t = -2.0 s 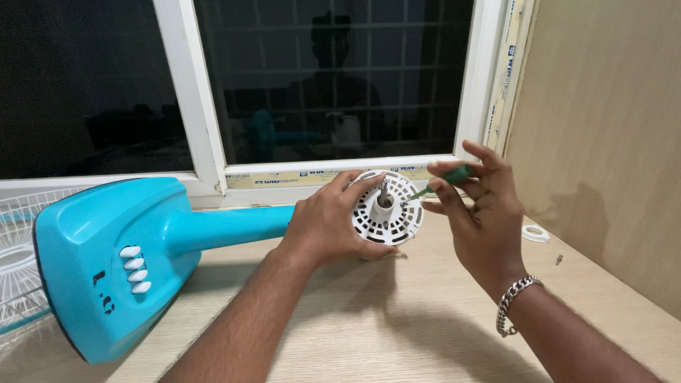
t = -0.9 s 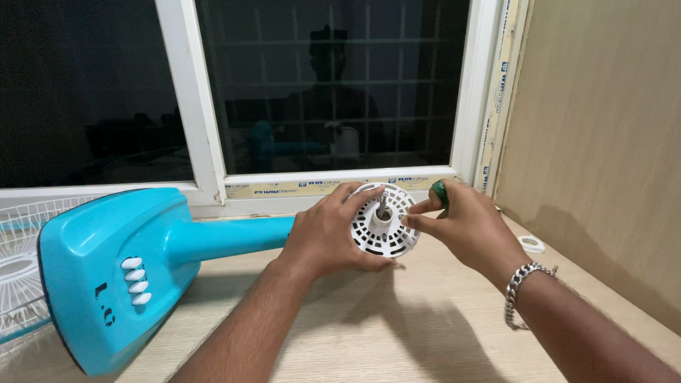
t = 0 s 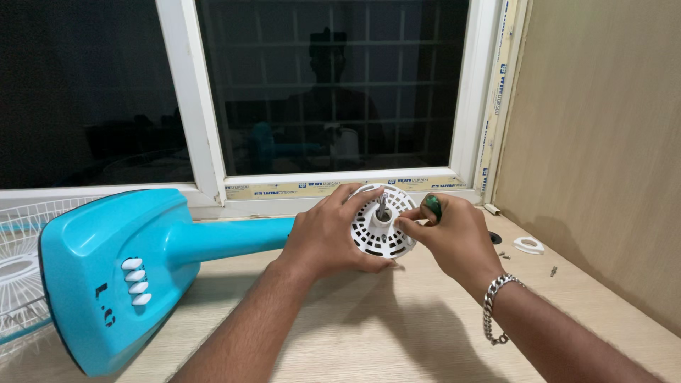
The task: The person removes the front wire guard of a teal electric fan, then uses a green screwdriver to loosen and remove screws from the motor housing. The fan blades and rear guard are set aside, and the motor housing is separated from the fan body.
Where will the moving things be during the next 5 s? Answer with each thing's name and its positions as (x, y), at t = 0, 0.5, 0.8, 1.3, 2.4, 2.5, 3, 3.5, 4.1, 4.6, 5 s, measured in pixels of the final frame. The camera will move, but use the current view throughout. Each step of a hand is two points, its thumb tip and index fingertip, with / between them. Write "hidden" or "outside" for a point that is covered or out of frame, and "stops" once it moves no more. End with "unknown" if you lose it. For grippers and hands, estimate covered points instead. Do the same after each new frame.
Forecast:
green screwdriver: (432, 206) (427, 203) (442, 203) (522, 190) (522, 202) (499, 212) (429, 234) (407, 258) (435, 258) (461, 224) (440, 219)
white slotted motor cover: (382, 221) (383, 221) (383, 221) (383, 224) (384, 234) (384, 239) (377, 253) (377, 252) (382, 244) (381, 229) (381, 228)
small metal screw: (397, 222) (399, 216) hidden hidden (504, 259) stops
left hand: (387, 277)/(375, 191) (388, 276)/(376, 191) (387, 275)/(375, 193) (386, 278)/(377, 192) (383, 293)/(379, 207) (384, 296)/(370, 212) (367, 296)/(368, 233) (370, 284)/(379, 221) (373, 284)/(356, 213) (381, 282)/(343, 197) (381, 279)/(351, 206)
right hand: (401, 225)/(421, 234) (401, 222)/(419, 230) (411, 215)/(422, 221) (489, 203)/(510, 216) (502, 203)/(504, 212) (484, 195)/(485, 204) (402, 243)/(419, 251) (394, 268)/(388, 267) (432, 226)/(413, 234) (467, 205)/(451, 197) (444, 216)/(437, 205)

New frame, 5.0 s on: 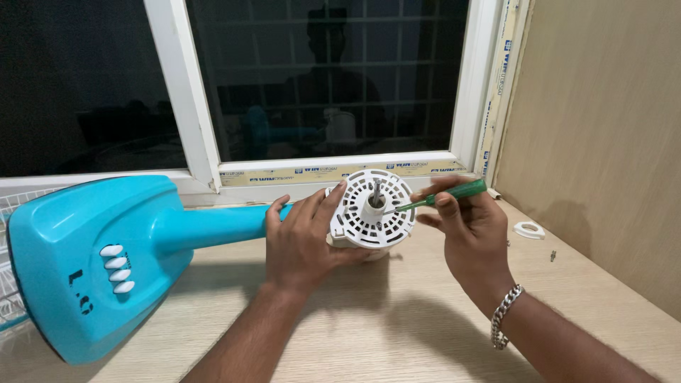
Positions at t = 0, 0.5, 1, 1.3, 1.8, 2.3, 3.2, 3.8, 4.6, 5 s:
green screwdriver: (436, 198) (421, 208) (419, 208) (407, 204) (395, 196) (390, 194) (399, 188) (401, 188) (399, 190) (395, 190)
right hand: (440, 195)/(433, 183) (415, 206)/(413, 202) (407, 211)/(407, 205) (388, 216)/(397, 200) (388, 200)/(388, 164) (389, 199)/(383, 166) (394, 190)/(406, 155) (393, 190)/(413, 157) (390, 192)/(402, 157) (384, 195)/(394, 160)

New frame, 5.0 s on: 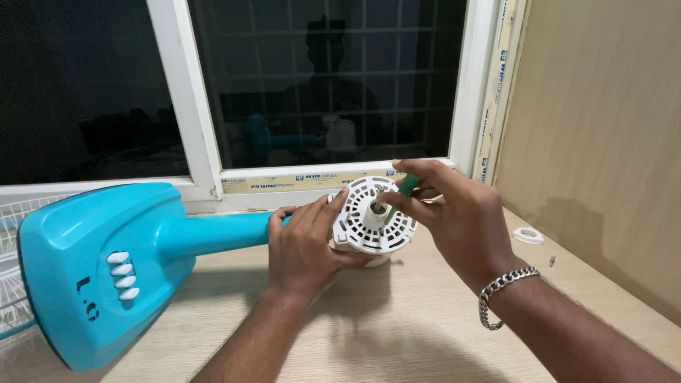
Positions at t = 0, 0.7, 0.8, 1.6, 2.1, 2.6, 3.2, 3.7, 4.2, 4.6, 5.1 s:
green screwdriver: (400, 198) (384, 201) (386, 201) (399, 204) (388, 202) (388, 200) (392, 185) (398, 198) (392, 193) (402, 191) (395, 193)
right hand: (389, 203)/(400, 168) (383, 207)/(370, 168) (386, 209)/(371, 170) (396, 206)/(396, 180) (392, 204)/(381, 173) (391, 198)/(376, 160) (391, 191)/(383, 141) (396, 209)/(391, 174) (394, 192)/(384, 158) (397, 185)/(403, 158) (396, 184)/(389, 148)

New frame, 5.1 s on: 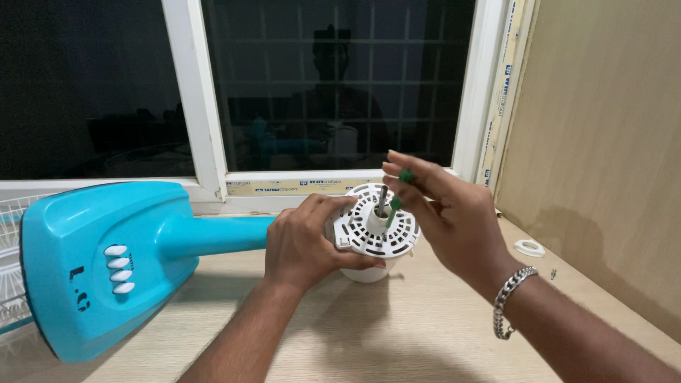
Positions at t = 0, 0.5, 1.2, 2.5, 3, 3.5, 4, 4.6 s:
left hand: (384, 271)/(349, 207) (383, 271)/(348, 207) (382, 272)/(347, 208) (381, 268)/(348, 206) (377, 270)/(346, 209) (375, 268)/(346, 208) stops
right hand: (398, 193)/(393, 156) (393, 200)/(392, 160) (399, 193)/(395, 171) (388, 208)/(380, 163) (391, 210)/(381, 163) (396, 210)/(381, 165) (402, 195)/(398, 156) (401, 198)/(396, 164)

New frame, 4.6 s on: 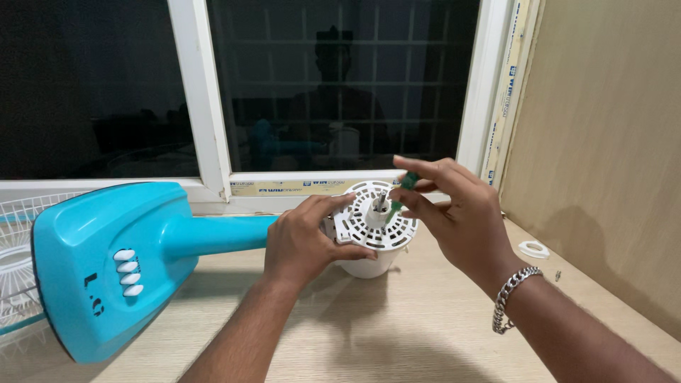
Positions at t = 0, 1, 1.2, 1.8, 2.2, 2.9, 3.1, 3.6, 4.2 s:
green screwdriver: (400, 198) (406, 201) (401, 212) (415, 226) (403, 262) (442, 263) (429, 266) (433, 242) (441, 224)
white slotted motor cover: (378, 217) (377, 218) (376, 218) (377, 218) (380, 227) (380, 253) (379, 253) (383, 254) (378, 258)
left hand: (373, 263)/(346, 204) (373, 266)/(348, 202) (372, 267)/(348, 204) (372, 268)/(350, 198) (375, 282)/(350, 199) (363, 295)/(362, 222) (376, 288)/(358, 221) (381, 255)/(350, 228) (367, 269)/(352, 229)
right hand: (402, 198)/(397, 164) (401, 204)/(396, 161) (404, 207)/(386, 186) (401, 235)/(420, 220) (400, 270)/(409, 264) (419, 277)/(439, 292) (406, 270)/(420, 294) (402, 246)/(407, 248) (436, 234)/(433, 213)

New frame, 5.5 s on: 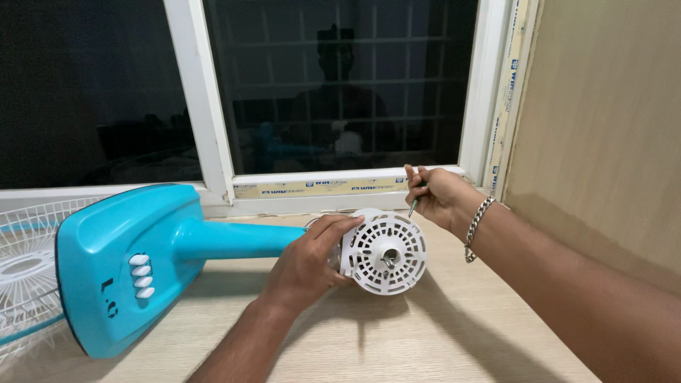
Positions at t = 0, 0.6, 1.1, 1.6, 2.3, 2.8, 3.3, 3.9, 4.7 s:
teal fan body: (204, 240) (206, 239) (213, 239) (217, 238) (217, 236) (209, 234) (209, 233) (211, 236) (225, 231)
green screwdriver: (417, 197) (411, 201) (430, 186) (440, 220) (458, 220) (452, 227) (441, 235) (459, 211) (433, 258)
white slotted motor cover: (386, 253) (391, 253) (393, 267) (390, 274) (393, 275) (392, 237) (384, 232) (381, 226) (388, 256)
left hand: (361, 283)/(365, 221) (358, 285)/(366, 219) (366, 288)/(373, 234) (354, 286)/(363, 236) (373, 303)/(393, 232) (376, 289)/(368, 198) (389, 292)/(367, 186) (388, 283)/(372, 188) (389, 314)/(391, 227)
right hand: (421, 170)/(414, 168) (395, 178)/(384, 187) (437, 150)/(424, 169) (445, 177)/(447, 202) (467, 166)/(471, 187) (476, 211)/(469, 218) (462, 219)/(458, 226) (505, 165)/(489, 183) (403, 262)/(418, 254)

